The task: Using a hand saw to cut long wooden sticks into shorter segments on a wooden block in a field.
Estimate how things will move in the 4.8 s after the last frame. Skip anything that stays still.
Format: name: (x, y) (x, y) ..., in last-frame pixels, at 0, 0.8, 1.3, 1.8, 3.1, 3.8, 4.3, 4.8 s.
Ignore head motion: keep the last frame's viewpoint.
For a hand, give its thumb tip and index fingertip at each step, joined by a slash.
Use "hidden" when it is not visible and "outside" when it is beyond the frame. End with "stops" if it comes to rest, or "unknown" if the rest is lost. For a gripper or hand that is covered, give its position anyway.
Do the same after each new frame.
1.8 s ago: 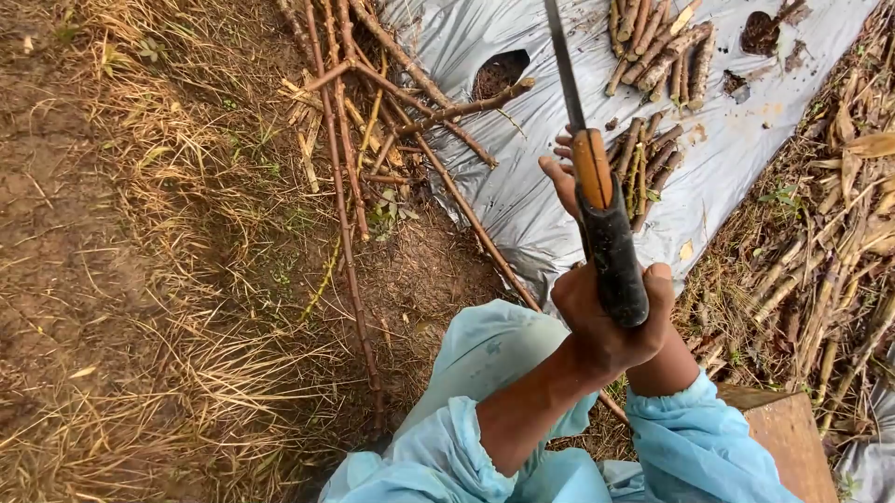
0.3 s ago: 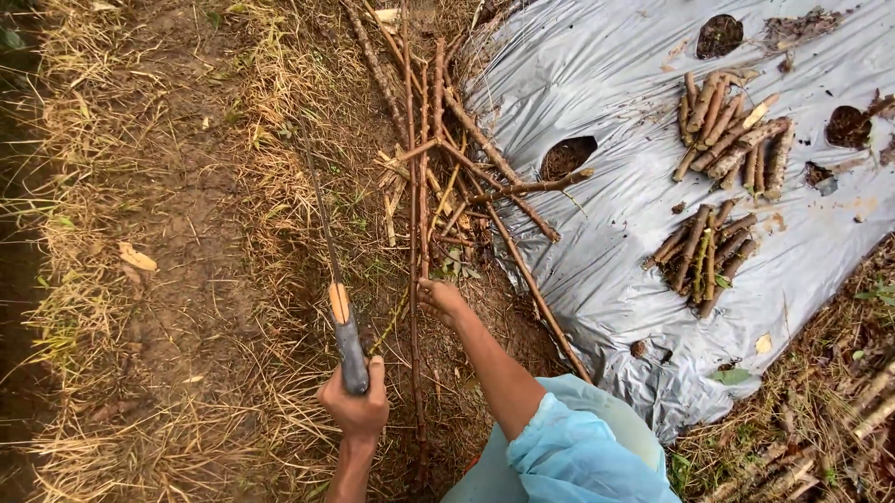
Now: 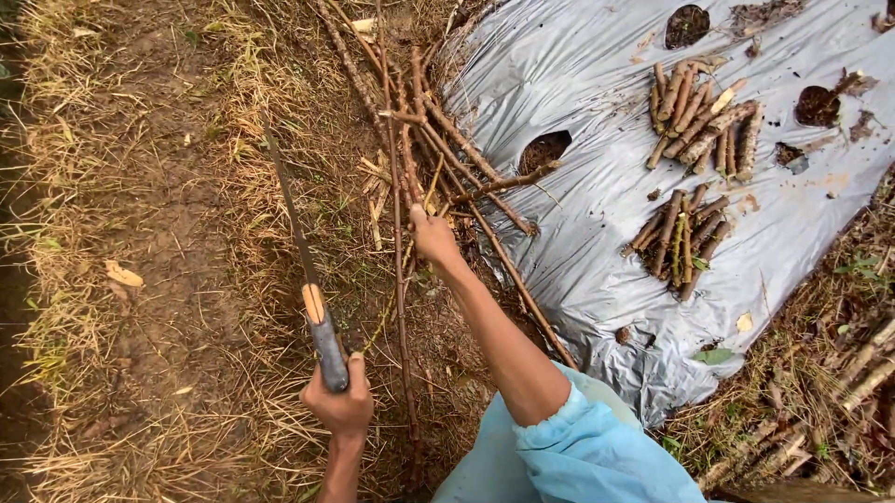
hand saw with orange and black handle: (310, 282) (441, 263) (712, 239) (794, 322) (760, 370) (720, 418) stops
long knobby reddish-brown stick: (408, 156) outside outside outside outside outside outside outside
short thin brown twig: hidden hidden hidden outside outside (691, 318) (636, 309) (748, 299)
left hand: (352, 359)/(355, 366) (478, 358)/(469, 372) (718, 366)/(699, 388) (784, 435)/(763, 439) (731, 449)/(713, 449) (851, 429)/(856, 373) (743, 358)/(713, 352) (779, 317)/(769, 324)
right hand: (414, 208)/(411, 232) outside outside outside outside (840, 458)/(857, 471) (792, 413)/(803, 423) (839, 397)/(831, 424)

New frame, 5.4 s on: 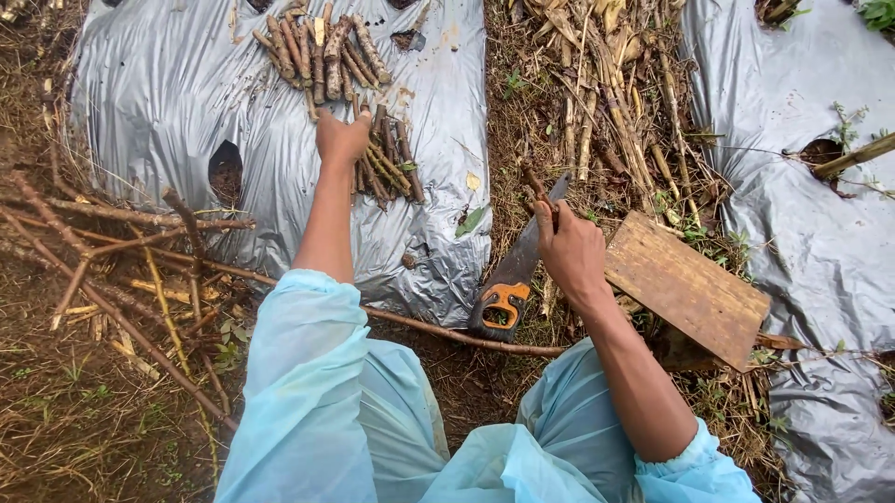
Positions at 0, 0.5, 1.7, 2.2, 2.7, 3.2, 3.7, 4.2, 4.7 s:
hand saw with orange and black handle: (519, 265) (519, 265) (519, 265) (520, 262) (533, 250) (532, 219) (582, 291) (579, 295) (576, 299)
long knobby reddish-brown stick: (580, 258) (595, 307) (718, 304) (722, 323) (706, 306) (707, 310) (691, 306) stops
left hand: (370, 121)/(328, 116) (491, 191)/(487, 213) (491, 265)/(480, 257) (506, 344)/(503, 332) (517, 314)/(515, 313) (534, 297)/(525, 301) (572, 354)/(558, 363) (579, 364)/(568, 381) (571, 367)/(564, 382)
right hand: (537, 205)/(547, 233) (483, 219)/(503, 222) (844, 393)/(838, 389) (621, 250)/(630, 241) (617, 255)/(627, 250) (619, 256)/(630, 256) (609, 253)/(624, 255) (607, 256)/(620, 257) (580, 304)/(617, 249)

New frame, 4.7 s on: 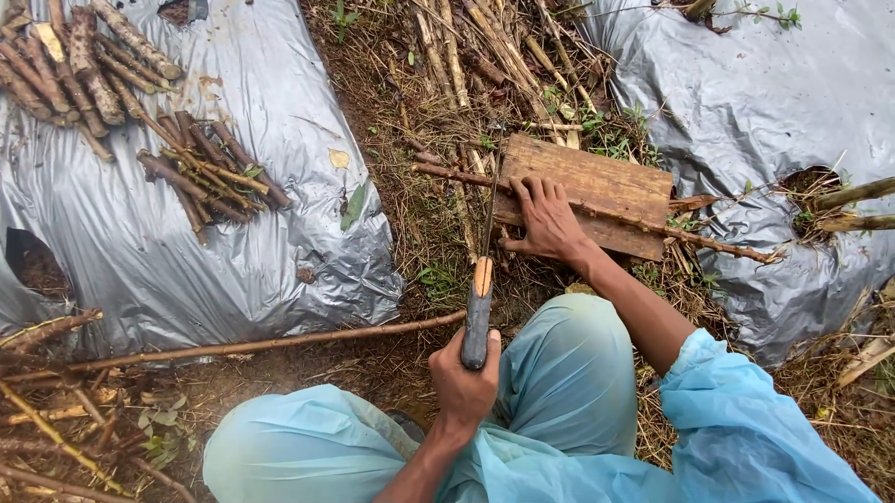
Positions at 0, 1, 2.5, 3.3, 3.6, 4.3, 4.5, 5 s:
hand saw with orange and black handle: (485, 254) (480, 253) (477, 259) (477, 262) (471, 276) (468, 289) (470, 284) (471, 275)
long knobby reddish-brown stick: (594, 211) (577, 201) (574, 208) (579, 206) (578, 207) (576, 207) (575, 204) (567, 207)
left hand: (496, 338)/(495, 355) (495, 351)/(495, 369) (485, 362)/(482, 372) (489, 367)/(479, 375) (481, 382)/(469, 402) (475, 398)/(467, 416) (481, 397)/(468, 419) (482, 385)/(475, 401)
right hand: (497, 248)/(514, 176) (498, 209)/(510, 168) (488, 192)/(501, 179) (501, 170)/(507, 182) stops

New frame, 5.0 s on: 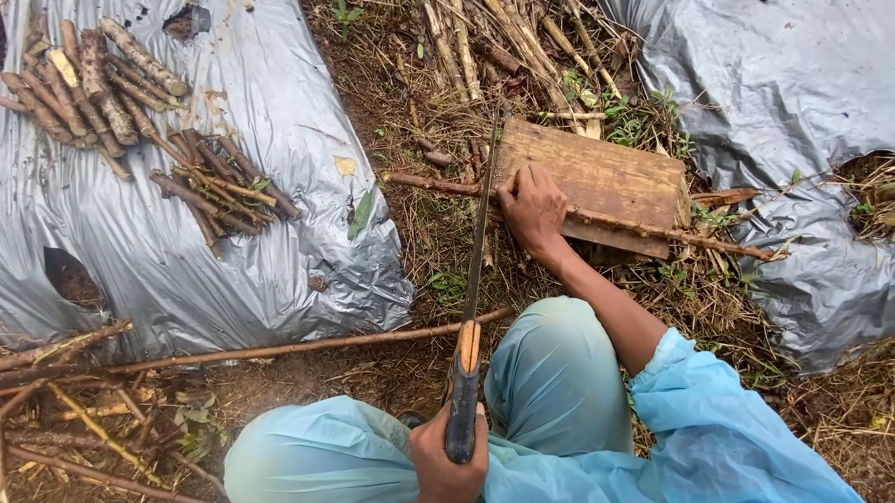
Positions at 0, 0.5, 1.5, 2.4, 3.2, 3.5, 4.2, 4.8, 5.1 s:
hand saw with orange and black handle: (473, 298) (468, 300) (465, 310) (463, 303) (454, 337) (474, 257) (470, 279) (471, 273) (468, 271)
left hand: (482, 415)/(476, 431) (473, 414)/(460, 445) (477, 428)/(466, 458) (472, 415)/(464, 442) (461, 452)/(446, 485) (481, 357)/(473, 388) (483, 378)/(477, 401) (484, 374)/(479, 397) (477, 371)/(471, 396)
right hand: (507, 177)/(517, 187) (508, 176)/(514, 187) (511, 176)/(515, 187) (507, 178)/(516, 192) (507, 182)/(516, 194) (512, 193)/(518, 205) (509, 178)/(517, 191) (510, 183)/(517, 196) (509, 188)/(515, 199)

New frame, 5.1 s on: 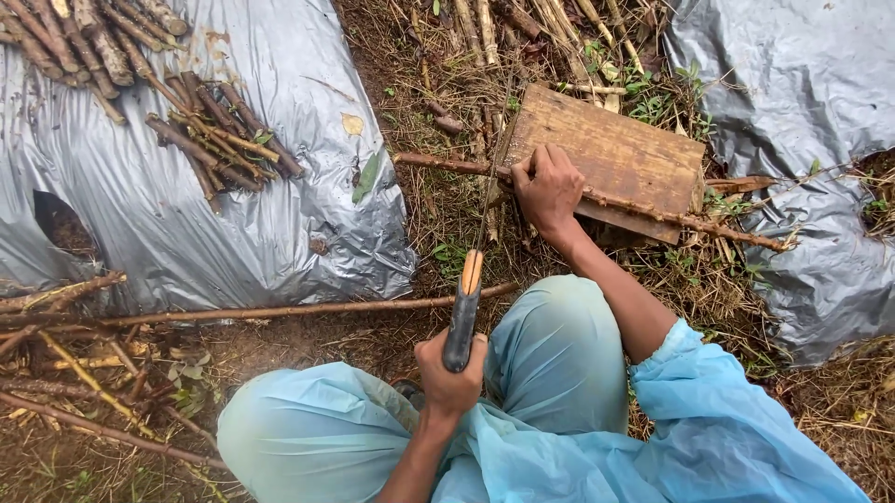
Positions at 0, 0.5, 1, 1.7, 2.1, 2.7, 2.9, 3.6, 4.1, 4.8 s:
hand saw with orange and black handle: (478, 240) (440, 264) (386, 240) (397, 248) (420, 257) (477, 254) (478, 254) (487, 251) (495, 253) (498, 228)
long knobby reddish-brown stick: (593, 197) (642, 204) (641, 208) (564, 178) (558, 177) (553, 181) stops
left hand: (481, 342)/(473, 366) (451, 367)/(443, 391) (398, 350)/(389, 378) (409, 355)/(400, 380) (431, 361)/(419, 386) (478, 362)/(464, 386) (479, 360)/(465, 386) (493, 364)/(485, 386) (503, 364)/(496, 382) (500, 337)/(495, 357)
right hand: (525, 158)/(530, 170) (524, 150)/(530, 164) (572, 194)/(579, 174) (496, 167)/(491, 144) (511, 169)/(521, 156) (518, 168)/(523, 168) (517, 165)/(525, 165) (529, 148)/(538, 165) stops

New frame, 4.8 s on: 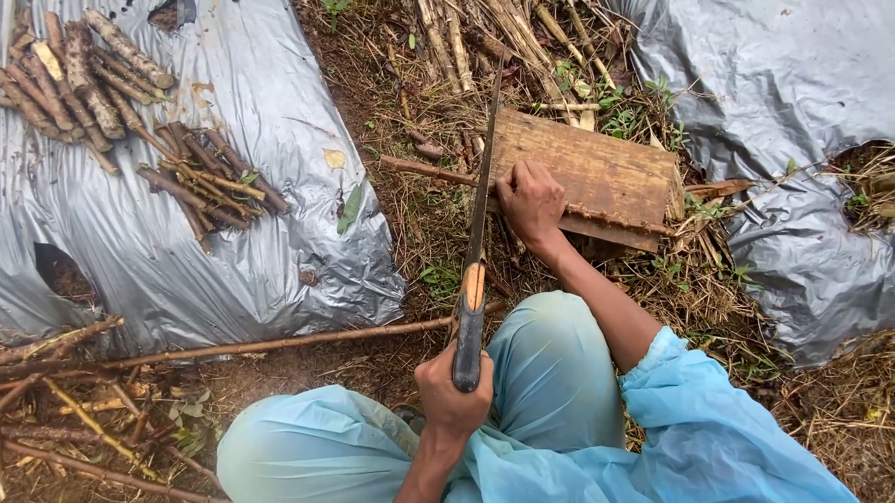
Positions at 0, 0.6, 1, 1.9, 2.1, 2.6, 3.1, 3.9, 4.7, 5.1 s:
hand saw with orange and black handle: (475, 249) (460, 284) (453, 288) (443, 309) (457, 264) (443, 312) (464, 233) (453, 290) (407, 284) (351, 265)
long knobby reddish-brown stick: (529, 196) (529, 188) (521, 186) (520, 190) (521, 200) (518, 193) (520, 196) (521, 192) (569, 210) (567, 202)
left hand: (484, 356)/(480, 376) (466, 394)/(457, 417) (457, 403)/(453, 421) (443, 425)/(433, 450) (461, 370)/(447, 400) (443, 425)/(432, 448) (468, 338)/(460, 362) (457, 397)/(446, 421) (423, 395)/(422, 411) (362, 381)/(353, 405)
right hand: (508, 172)/(514, 186) (507, 162)/(513, 178) (503, 164)/(507, 181) (500, 169)/(507, 185) (501, 175)/(506, 189) (500, 168)/(507, 185) (503, 173)/(509, 189) (502, 170)/(507, 185) (498, 167)/(507, 185) (561, 206)/(568, 190)

